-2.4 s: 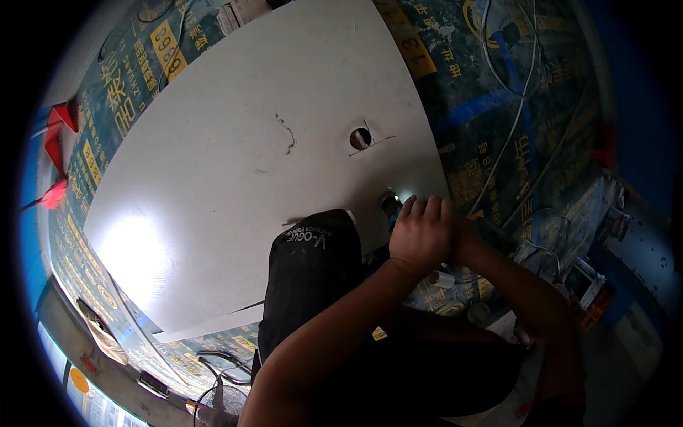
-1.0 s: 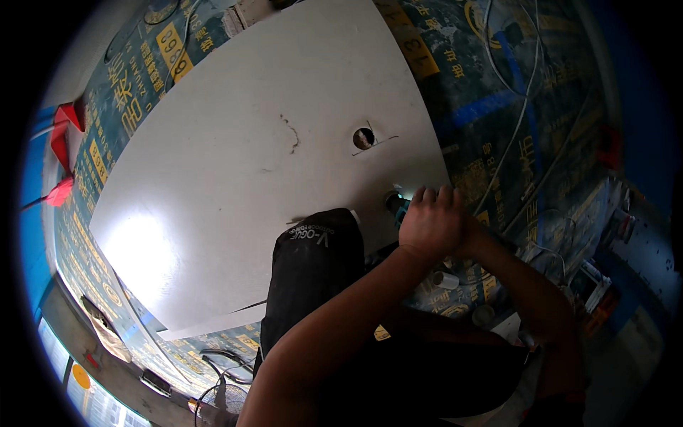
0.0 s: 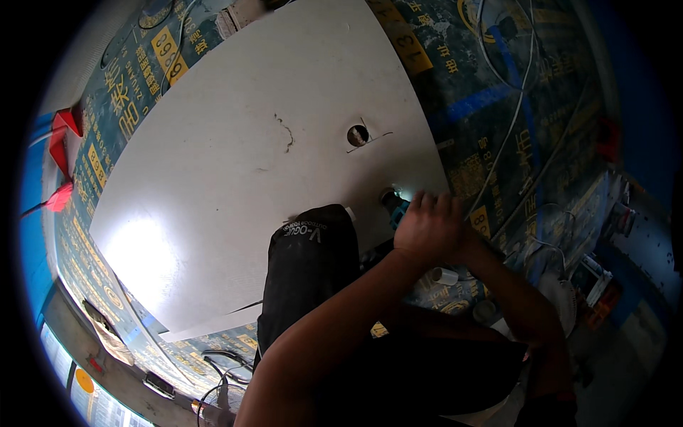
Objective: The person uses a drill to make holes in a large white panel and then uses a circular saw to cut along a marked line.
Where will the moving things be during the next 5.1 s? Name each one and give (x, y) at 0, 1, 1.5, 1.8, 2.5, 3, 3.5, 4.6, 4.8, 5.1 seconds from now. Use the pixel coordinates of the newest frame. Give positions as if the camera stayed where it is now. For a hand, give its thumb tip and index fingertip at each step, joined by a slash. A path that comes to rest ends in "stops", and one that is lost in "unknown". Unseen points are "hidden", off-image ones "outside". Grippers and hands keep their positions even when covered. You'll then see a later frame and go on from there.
left hand: (450, 219)/(446, 210) (440, 222)/(439, 213) (437, 216)/(437, 207) (438, 213)/(437, 203) (439, 206)/(439, 197) (442, 203)/(439, 194) (448, 208)/(446, 197) (443, 220)/(443, 209) stops

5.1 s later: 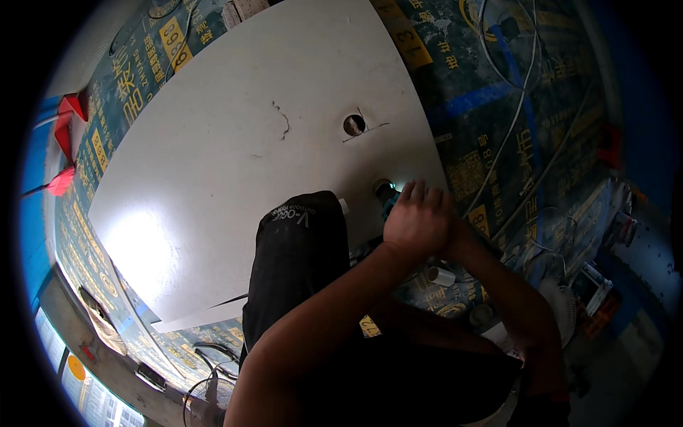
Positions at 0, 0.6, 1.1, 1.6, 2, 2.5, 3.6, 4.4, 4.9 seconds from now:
teal cordless drill with hole saw: (390, 202) (414, 205) (480, 245) (488, 270) (504, 274) (497, 268) (525, 264) (513, 214) (534, 255)
plastic water bottle with green label: hidden hidden (353, 225) (353, 225) (353, 225) (353, 225) (353, 225) (322, 240) (205, 318)
left hand: (440, 213)/(440, 201) (446, 242)/(452, 219) (357, 276)/(367, 271) (358, 247)/(367, 236) (291, 217)/(294, 202) (258, 196)/(253, 183) (269, 173)/(258, 173) (301, 246)/(297, 214) (215, 309)/(196, 302)
right hand: (418, 235)/(422, 217) (438, 239)/(435, 216) (464, 271)/(469, 247) (478, 280)/(462, 276) (479, 287)/(479, 274) (481, 269)/(480, 273) (511, 269)/(506, 262) (498, 226)/(502, 220) (507, 267)/(510, 250)

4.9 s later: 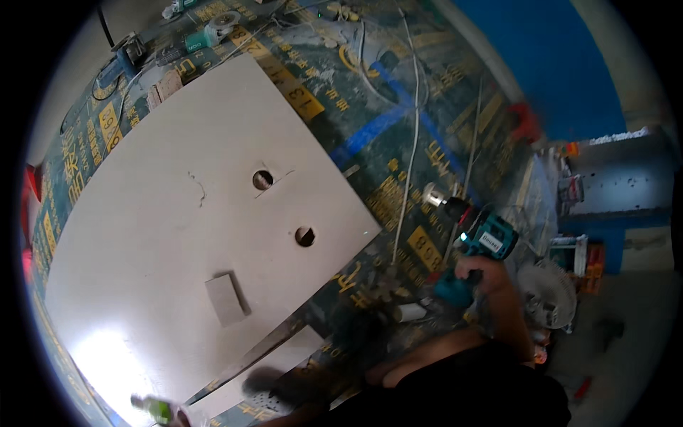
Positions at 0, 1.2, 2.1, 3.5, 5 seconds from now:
teal cordless drill with hole saw: (482, 238) (451, 254) (538, 296) (469, 183) outside
plastic water bottle with green label: (158, 409) hidden hidden outside outside
left hand: (176, 411)/(156, 405) (214, 385)/(208, 379) (265, 334)/(260, 328) (244, 369)/(227, 323) unknown
right hand: (461, 264)/(456, 248) (439, 281)/(432, 272) (526, 294)/(532, 290) (452, 208)/(439, 180) (360, 265)/(352, 242)

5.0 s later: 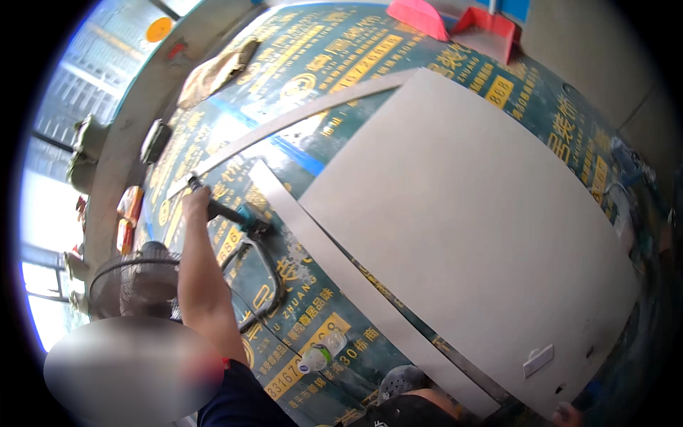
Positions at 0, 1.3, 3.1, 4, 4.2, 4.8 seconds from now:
teal cordless drill with hole saw: (222, 211) (223, 210) (261, 226) hidden hidden (232, 201)
small rectangular tile offcut: (539, 361) (539, 361) (539, 361) (493, 381) (517, 416) (514, 422)
left hand: (212, 190)/(203, 195) (217, 194)/(211, 191) (310, 206)/(306, 191) (363, 298)/(359, 284) (376, 305)/(380, 288) (462, 378)/(466, 370)
right hand: (557, 419)/(564, 407) (549, 421)/(549, 415) outside/(519, 425) (493, 390)/(500, 383) (508, 421)/(519, 416) outside

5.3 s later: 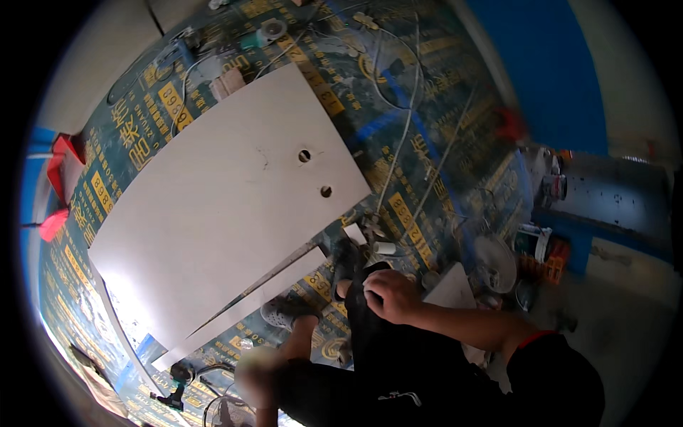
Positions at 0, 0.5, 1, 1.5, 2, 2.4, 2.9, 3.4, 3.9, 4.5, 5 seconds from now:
large white panel: (219, 203) (219, 203) (219, 203) (219, 203) (219, 203) (219, 203) (219, 203) (219, 203) (219, 203) (228, 196) (232, 221)
left hand: (259, 367)/(252, 363) (328, 401)/(315, 399) (345, 419)/(343, 416) (312, 419)/(313, 414) (239, 408)/(236, 401) (344, 294)/(355, 294) (65, 133)/(77, 123) outside (167, 116)/(164, 112) (180, 138)/(179, 127) (182, 147)/(176, 144)
right hand: (369, 293)/(371, 290) (404, 317)/(404, 311) (451, 284)/(453, 282) (387, 300)/(387, 290) (388, 57)/(386, 58) unknown

